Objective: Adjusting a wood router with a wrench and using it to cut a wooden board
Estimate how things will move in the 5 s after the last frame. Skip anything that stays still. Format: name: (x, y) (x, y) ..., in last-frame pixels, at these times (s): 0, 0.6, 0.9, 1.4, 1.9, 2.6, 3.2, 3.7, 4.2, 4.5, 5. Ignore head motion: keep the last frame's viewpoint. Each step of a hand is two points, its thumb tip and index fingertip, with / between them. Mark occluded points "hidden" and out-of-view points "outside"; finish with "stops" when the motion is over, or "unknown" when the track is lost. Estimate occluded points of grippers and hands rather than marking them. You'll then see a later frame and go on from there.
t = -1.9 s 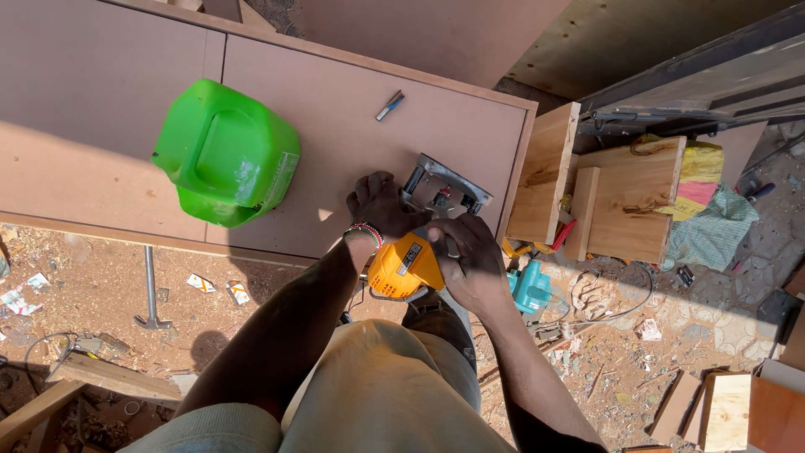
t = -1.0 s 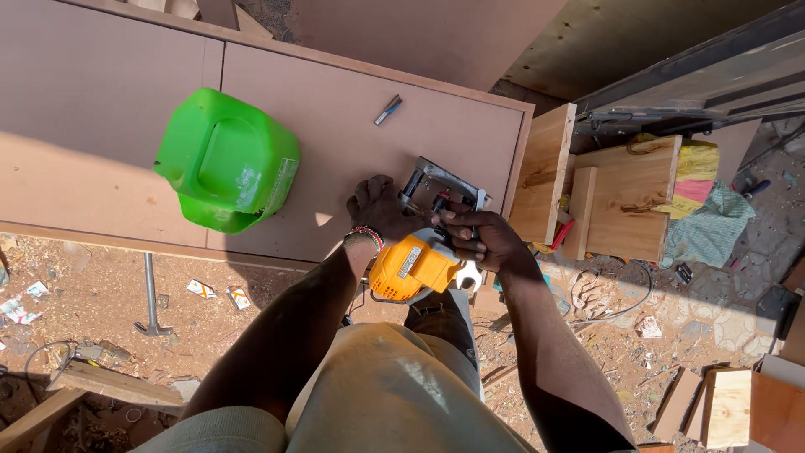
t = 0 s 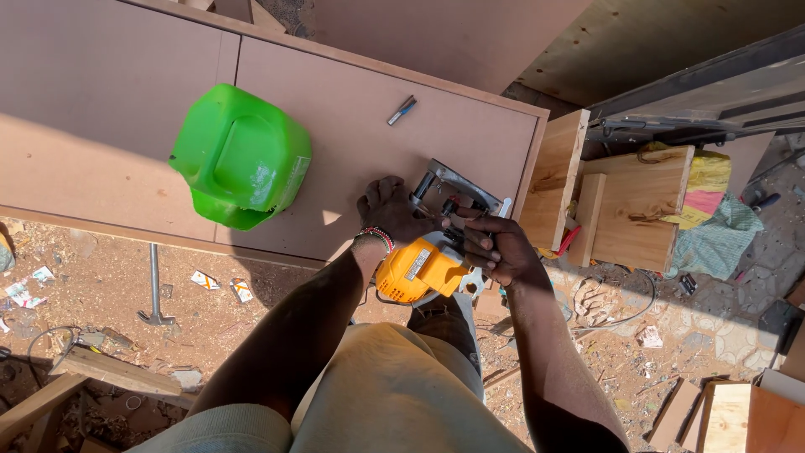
flat silver wrench: (487, 245) (488, 249) (487, 241) (490, 248) (489, 225) (488, 251) (488, 255) (481, 240) (483, 241) (481, 248) (515, 264)
right hand: (467, 223)/(458, 214) (465, 225)/(460, 217) (464, 220)/(459, 213) (471, 224)/(461, 210) (467, 233)/(463, 231) (466, 233)/(454, 218) (467, 235)/(454, 219) (460, 219)/(452, 210) (462, 221)/(454, 213) (460, 222)/(453, 209) (533, 228)/(493, 238)

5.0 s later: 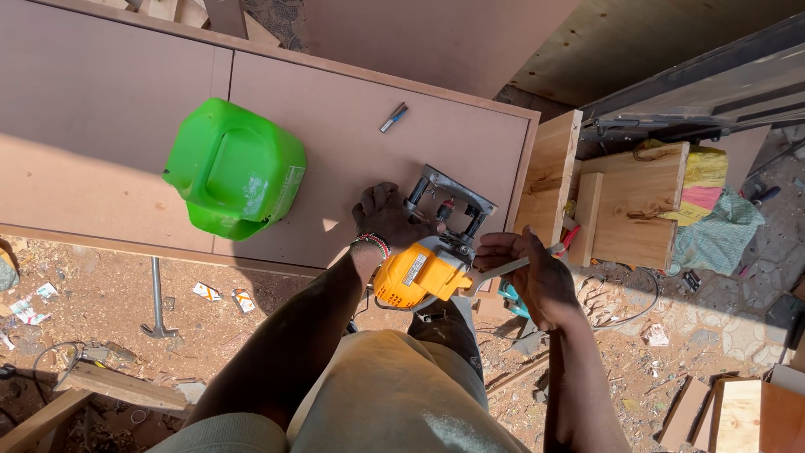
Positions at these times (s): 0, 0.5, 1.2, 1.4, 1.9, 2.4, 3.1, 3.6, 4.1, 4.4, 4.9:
flat silver wrench: (509, 266) (499, 249) (458, 231) (424, 199) (377, 178) (498, 237) (466, 244) hidden hidden hidden (482, 235)
left hand: (441, 224)/(405, 198) (439, 225)/(405, 201) (436, 224)/(406, 202) (428, 220)/(406, 204) (428, 222)/(405, 194) (435, 222)/(404, 200) (437, 224)/(405, 199) (422, 227)/(402, 196) (426, 225)/(398, 192) (428, 222)/(399, 193) (441, 224)/(406, 201)
right hand: (526, 229)/(487, 240) (493, 251)/(483, 234) (446, 226)/(438, 213) (421, 207)/(420, 205) (390, 186)/(398, 181) (492, 245)/(480, 229) (459, 240)/(449, 226) (382, 199)/(385, 200) (373, 178)/(384, 168) (373, 190)/(380, 186) (499, 249)/(488, 234)

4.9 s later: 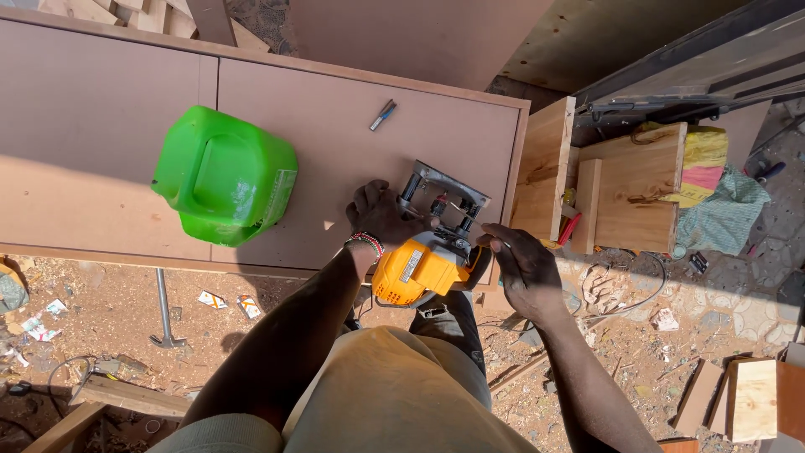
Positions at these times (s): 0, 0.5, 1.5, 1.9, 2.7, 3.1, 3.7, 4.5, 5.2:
flat silver wrench: (477, 226) (469, 233) (386, 190) (347, 170) (475, 240) (480, 231) (472, 224) (429, 197) (383, 168)
left hand: (436, 218)/(401, 197) (436, 217)/(400, 198) (420, 218)/(392, 190) (432, 219)/(399, 191) (439, 218)/(401, 194) (439, 216)/(402, 194) (436, 218)/(401, 194) (418, 220)/(394, 196) (438, 219)/(401, 193)
right hand: (494, 240)/(483, 226) (486, 253)/(472, 237) (354, 179)/(370, 181) (353, 181)/(363, 180) (483, 251)/(470, 236) (489, 240)/(474, 227) (468, 222)/(453, 214) (366, 180)/(373, 185) (372, 178)/(371, 178)

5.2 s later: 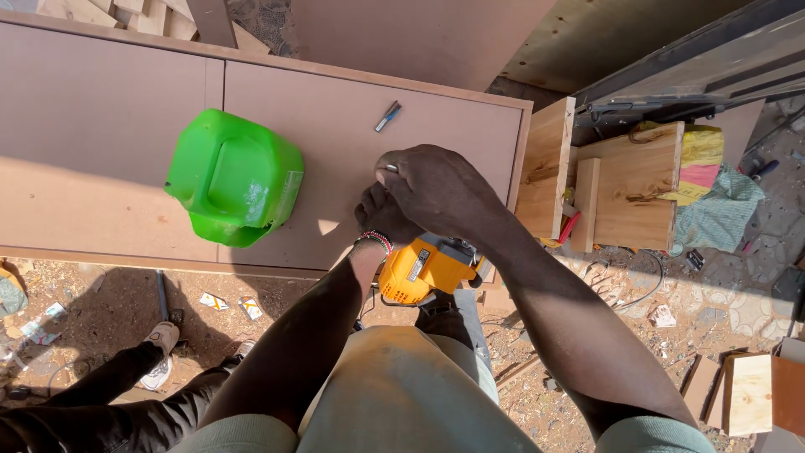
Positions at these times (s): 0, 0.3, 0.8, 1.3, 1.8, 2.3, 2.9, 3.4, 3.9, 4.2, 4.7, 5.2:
yellow plunge router: (426, 254) (430, 246) (431, 246) (428, 245) (424, 255) (432, 264) (424, 254) (443, 248) (439, 246) (438, 245) (438, 246) (429, 242)
flat silver wrench: (391, 170) (482, 232) (480, 237) (470, 215) hidden hidden (416, 211) (484, 240) (479, 237) (479, 224) (458, 213) (438, 223)
left hand: (443, 219)/(405, 194) (443, 219)/(405, 197) (445, 218)/(405, 194) (442, 220)/(404, 195) (427, 227)/(399, 196) (406, 223)/(383, 199) (420, 223)/(399, 198) (448, 219)/(407, 194) (447, 220)/(405, 190) (446, 220)/(403, 189) (440, 219)/(406, 199) (428, 216)/(404, 197)
right hand: (381, 180)/(379, 179) (489, 239)/(474, 226) (489, 248)/(473, 235) (462, 213)/(451, 209) (390, 201)/(393, 196) (377, 190)/(383, 196) (418, 240)/(407, 227) (494, 252)/(479, 237) (491, 243)/(474, 229) (479, 226)/(463, 216) (450, 211)/(441, 205) (441, 235)/(440, 230)

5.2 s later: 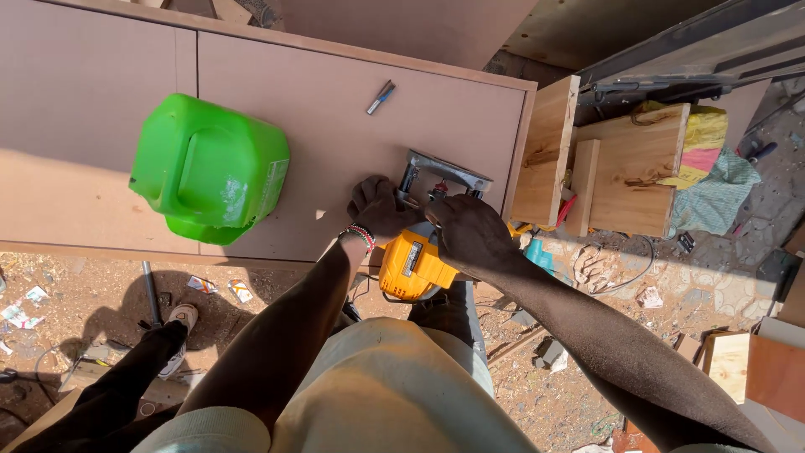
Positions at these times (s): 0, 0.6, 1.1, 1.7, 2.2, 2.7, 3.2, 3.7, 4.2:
yellow plunge router: (424, 242) (430, 245) (435, 238) (433, 239) (429, 249) (439, 252) (439, 245) stops
flat silver wrench: (434, 220) hidden hidden hidden (494, 175) (522, 280) (342, 320) (221, 330) (223, 197)
left hand: (423, 213)/(398, 191) (419, 216)/(394, 193) (407, 218)/(374, 190) (433, 210)/(383, 170) (434, 217)/(400, 195) (409, 212)/(399, 200) (267, 274)/(288, 291) (229, 329)/(238, 315) (232, 212)/(219, 212)
right hand: (437, 233)/(436, 227) (385, 203)/(391, 205) (360, 185)/(378, 178) (383, 177)/(397, 173) (478, 179)/(460, 193) (506, 274)/(501, 275) (370, 309)/(339, 299) (233, 320)/(225, 292) (393, 351)/(379, 351)

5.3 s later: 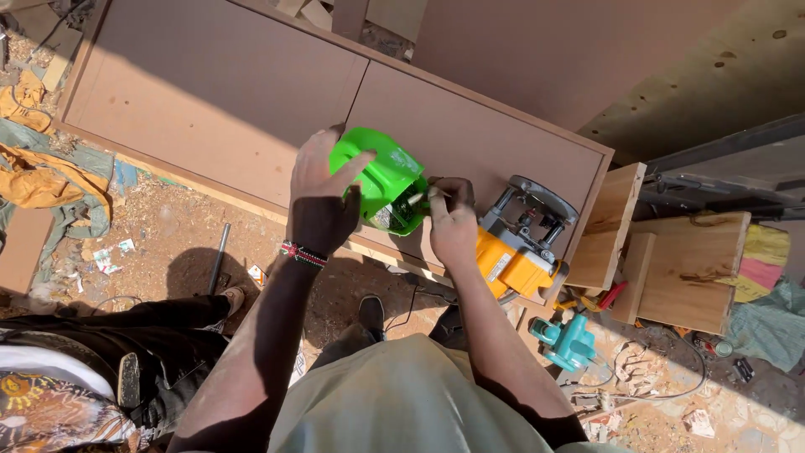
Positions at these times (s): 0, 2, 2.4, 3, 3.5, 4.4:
yellow plunge router: (518, 244) (545, 288) (530, 278) (508, 225) (506, 261) (565, 320)
green plastic jerrycan: (380, 180) (552, 434) (550, 422) stops
left hand: (355, 179)/(364, 150) (513, 398)/(504, 390) (514, 409)/(498, 401) (496, 197)/(468, 187) (486, 224)/(473, 219) (586, 348)/(608, 320)
right hand: (445, 190)/(446, 188) (560, 446)/(556, 446) (541, 430)/(537, 432) (620, 307)/(612, 295) (582, 293)/(581, 283) (630, 352)/(645, 325)

